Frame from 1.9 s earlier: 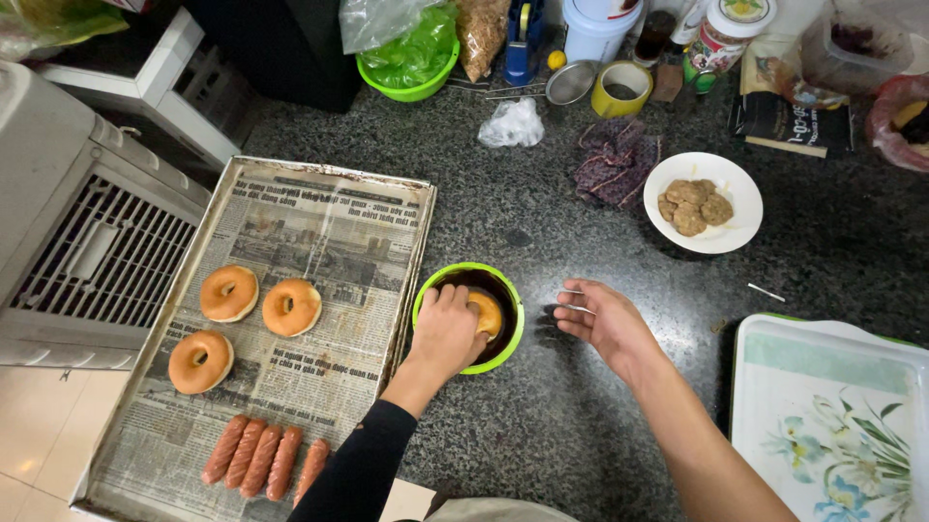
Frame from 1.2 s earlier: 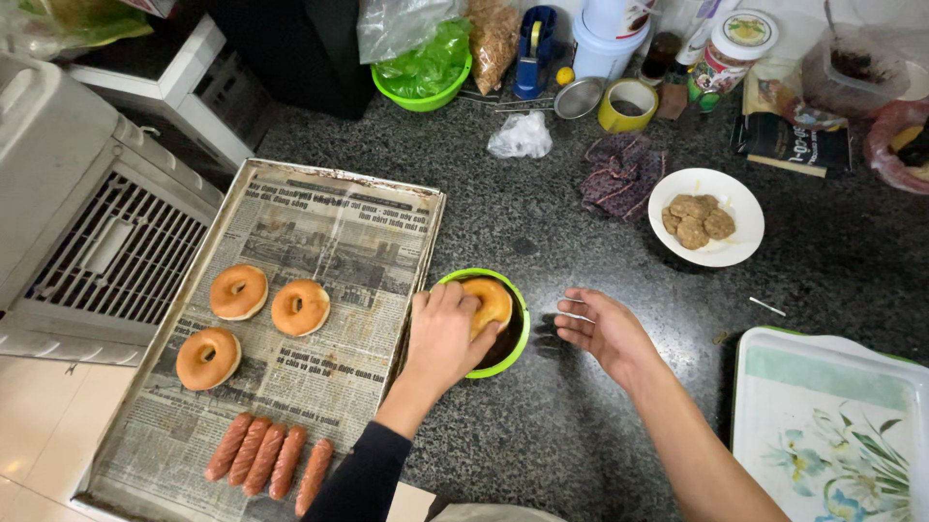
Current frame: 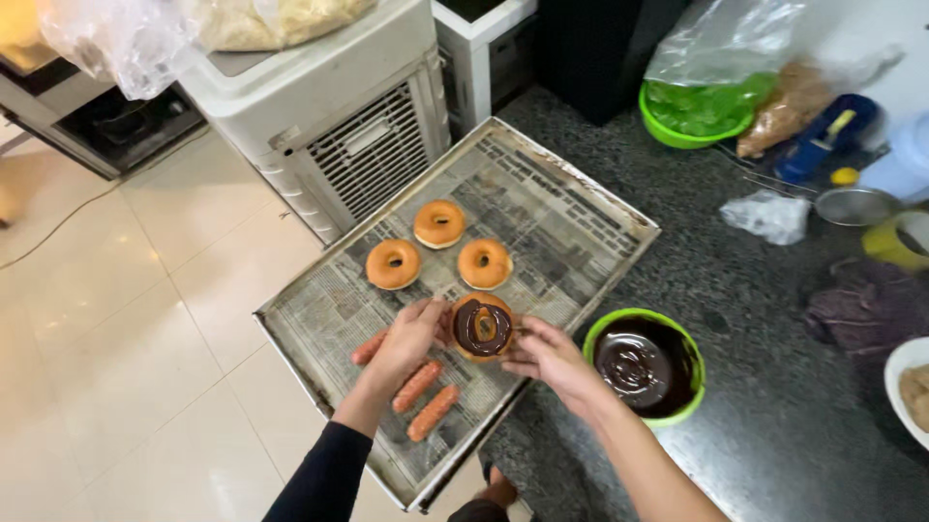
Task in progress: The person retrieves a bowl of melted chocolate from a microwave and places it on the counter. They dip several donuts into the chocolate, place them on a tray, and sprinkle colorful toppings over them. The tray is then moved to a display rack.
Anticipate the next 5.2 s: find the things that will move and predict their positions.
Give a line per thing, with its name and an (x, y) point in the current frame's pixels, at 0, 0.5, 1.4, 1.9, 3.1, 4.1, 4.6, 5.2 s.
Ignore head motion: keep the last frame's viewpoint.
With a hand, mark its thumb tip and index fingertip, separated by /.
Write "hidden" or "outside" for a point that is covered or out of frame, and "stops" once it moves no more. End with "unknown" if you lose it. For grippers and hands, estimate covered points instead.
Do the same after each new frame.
ring donut: (482, 326) (449, 314) stops
ring donut: (393, 264) (393, 264) (428, 246) (655, 338) (643, 372) (640, 371) (647, 378) (650, 379)
left hand: (441, 298)/(455, 312) (433, 269)/(421, 297) (440, 256)/(411, 231) (668, 392)/(664, 328) (651, 402)/(644, 374) (646, 400)/(634, 376) (650, 406)/(641, 379) (648, 403)/(643, 377)
right hand: (522, 336)/(507, 321) (488, 319)/(476, 314) (516, 286)/(516, 270) (720, 339)/(652, 316) (772, 408)/(741, 405) (773, 414)/(742, 410) (737, 415)/(719, 410) (685, 409)/(677, 420)

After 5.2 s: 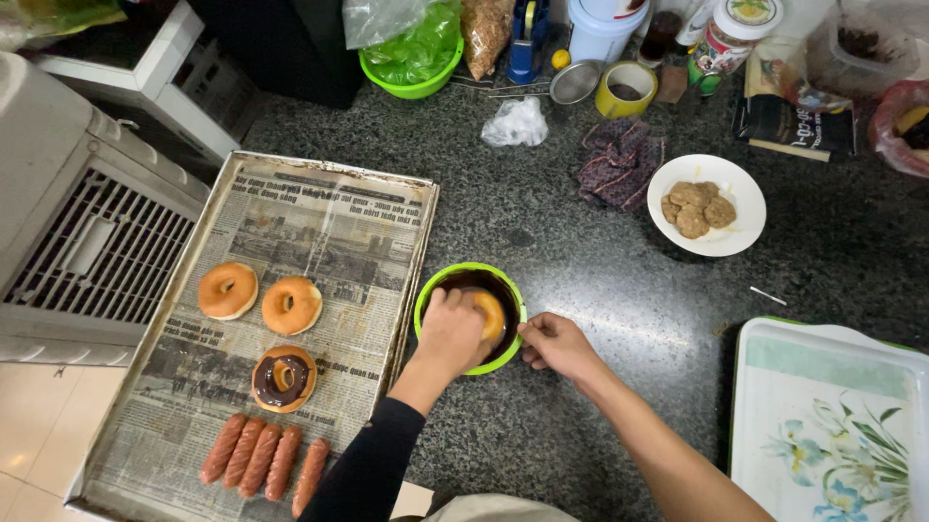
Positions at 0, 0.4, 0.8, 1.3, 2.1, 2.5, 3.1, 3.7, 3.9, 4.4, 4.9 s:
ring donut: (483, 318) (478, 318) (470, 293) (474, 310) (321, 376) (180, 376) (203, 383) stops
ring donut: (292, 306) (292, 306) (292, 306) (292, 306) (292, 306) (292, 306) (292, 306) (278, 294) (289, 273) (424, 291) (423, 292)
left hand: (486, 343)/(472, 322) (484, 342)/(468, 324) (486, 318)/(464, 301) (487, 333)/(467, 319) (278, 391)/(304, 355) (104, 410)/(148, 391) (124, 393)/(159, 394) (121, 399)/(137, 381) (148, 388)/(158, 366) (423, 350)/(401, 311) (430, 315)/(418, 303)
right hand: (521, 326)/(523, 337) (520, 325)/(522, 336) (533, 314)/(530, 317) (567, 298)/(559, 303) (374, 366)/(343, 345) (223, 344)/(200, 342) (229, 314)/(225, 312) (253, 335)/(227, 265) (241, 296)/(257, 241) (435, 287)/(401, 275) (514, 319)/(529, 323)

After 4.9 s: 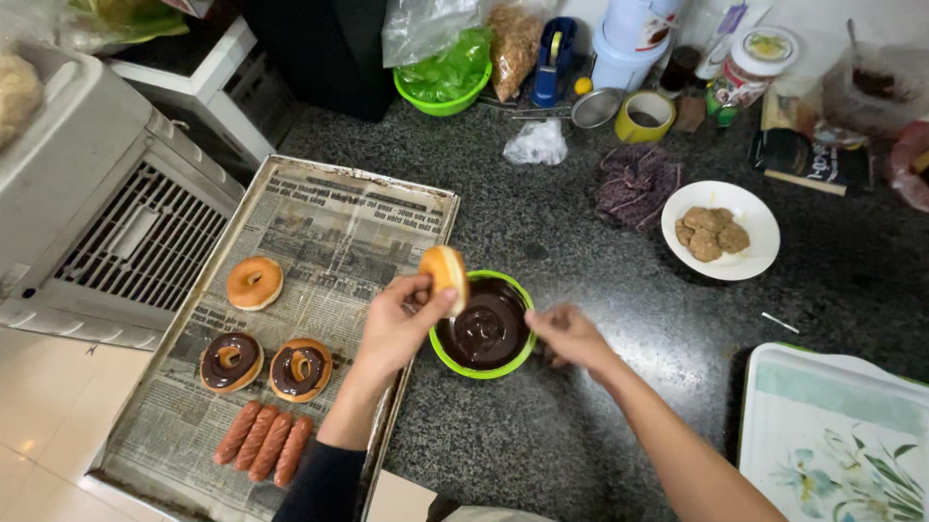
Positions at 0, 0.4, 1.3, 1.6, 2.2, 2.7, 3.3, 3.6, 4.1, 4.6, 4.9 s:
ring donut: (444, 280) (413, 280) (512, 309) (516, 314) (517, 313) (513, 309) (520, 304) (516, 311) (462, 299) (354, 287) (328, 291)
green bowl of melted chocolate: (483, 323) (543, 278) (507, 311) stops
left hand: (453, 294)/(441, 285) (419, 290)/(411, 288) (518, 334)/(507, 312) (521, 338)/(511, 318) (523, 337)/(512, 317) (522, 334)/(509, 316) (531, 327)/(516, 307) (529, 332)/(514, 314) (424, 302)/(452, 288) (311, 291)/(321, 284) (288, 276)/(299, 288)
right hand: (528, 312)/(542, 319) (573, 301)/(570, 287) (599, 307)/(587, 328) (607, 311)/(596, 330) (579, 320)/(575, 333) (554, 329)/(559, 342) (557, 328)/(560, 340) (577, 307)/(574, 321) (536, 302)/(523, 293) (389, 293)/(374, 275) (361, 294)/(353, 282)

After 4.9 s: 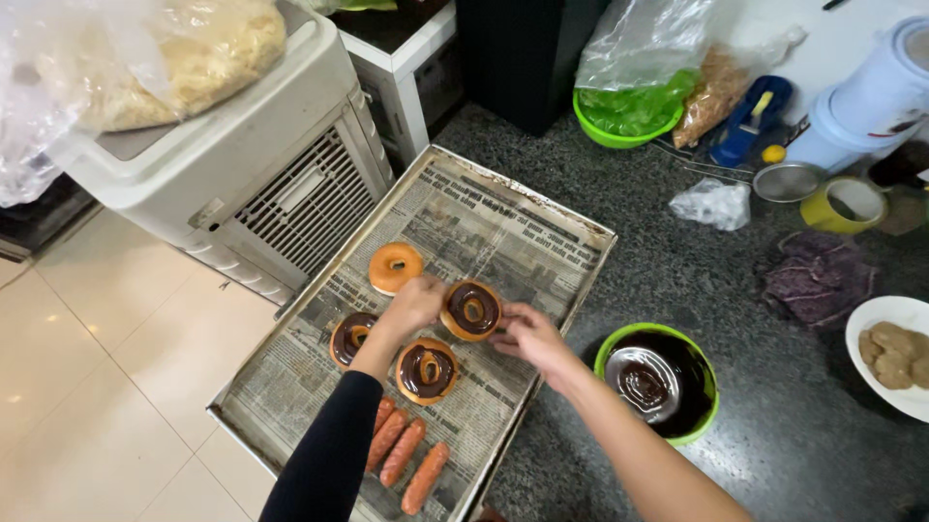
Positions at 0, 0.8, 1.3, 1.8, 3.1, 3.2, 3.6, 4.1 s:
ring donut: (396, 268) (396, 268) (402, 264) (586, 333) (664, 409) (665, 408) (671, 412) (665, 401)
left hand: (444, 286)/(446, 299) (411, 231)/(407, 213) (407, 261)/(374, 244) (615, 399)/(592, 312) (674, 445)/(663, 414) (672, 447)/(661, 412) (677, 447)/(668, 415) (676, 436)/(664, 407)
right hand: (509, 327)/(499, 310) (522, 272)/(511, 265) (525, 279)/(513, 270) (625, 330)/(586, 302) (714, 439)/(705, 448) stops

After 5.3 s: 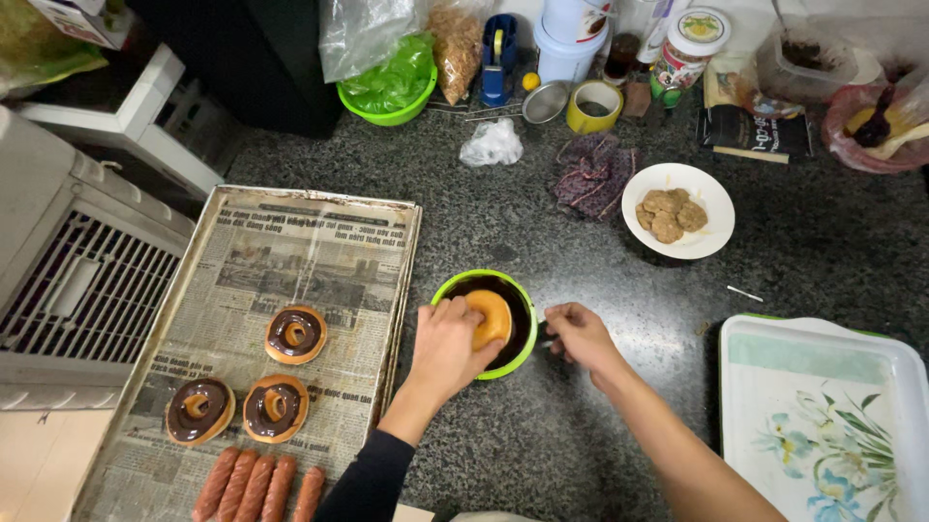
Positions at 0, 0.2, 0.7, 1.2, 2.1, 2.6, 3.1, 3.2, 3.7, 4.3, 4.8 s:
ring donut: (485, 319) (485, 307) (435, 320) (288, 342) (211, 330) stops
green bowl of melted chocolate: (483, 323) (483, 323) (483, 323) (483, 323) (483, 323) (483, 323) (467, 325) (470, 325) (578, 87) outside outside
dark purple cloth: (594, 175) (594, 175) (594, 175) (594, 175) (594, 175) (594, 175) (594, 175) (594, 175) (594, 175) (594, 175) (567, 186)
left hand: (501, 343)/(483, 319) (504, 338)/(482, 312) (395, 327)/(424, 307) (241, 349)/(242, 341) (131, 317)/(154, 335) (259, 307)/(283, 298) (415, 343)/(424, 326) (416, 342)/(425, 328) (440, 220)/(447, 206) (453, 153)/(459, 149) (468, 184)/(475, 180)
right hand: (548, 313)/(547, 320) (557, 306)/(555, 313) (526, 313)/(512, 305) (336, 337)/(317, 317) (255, 286)/(249, 293) (469, 243)/(466, 241) (493, 351)/(493, 360) (499, 348)/(495, 353) (614, 115)/(604, 125) outside (555, 157)/(569, 141)

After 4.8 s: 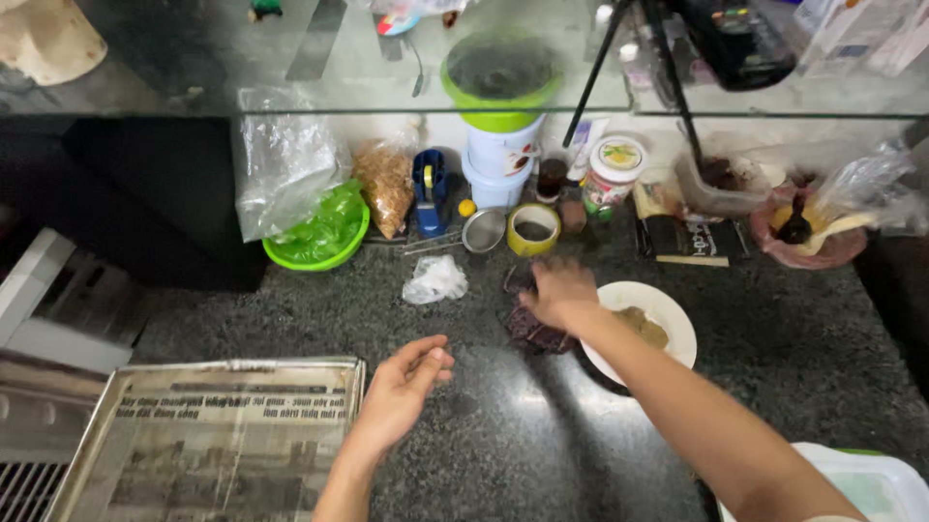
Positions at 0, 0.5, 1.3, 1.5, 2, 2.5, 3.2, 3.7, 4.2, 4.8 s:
dark purple cloth: (540, 310) (498, 383) (589, 446) (678, 412) (778, 331) stops
jar of colorful sprinkles: (611, 175) (611, 175) (611, 175) (611, 175) (611, 175) (616, 163) (641, 210) outside outside outside
white jar lid: (618, 157) (618, 157) (618, 157) (618, 157) (618, 157) (620, 142) (649, 187) outside outside outside
left hand: (438, 356)/(445, 342) (462, 400)/(458, 374) outside outside (609, 396)/(597, 348) (561, 278)/(543, 247) (519, 375)/(502, 333) outside outside outside
right hand: (525, 296)/(537, 276) (515, 344)/(499, 363) (663, 507)/(638, 463) (799, 441)/(750, 438) (756, 302)/(783, 269) (599, 163)/(664, 116) (632, 233)/(739, 141) outside/(521, 496) outside outside

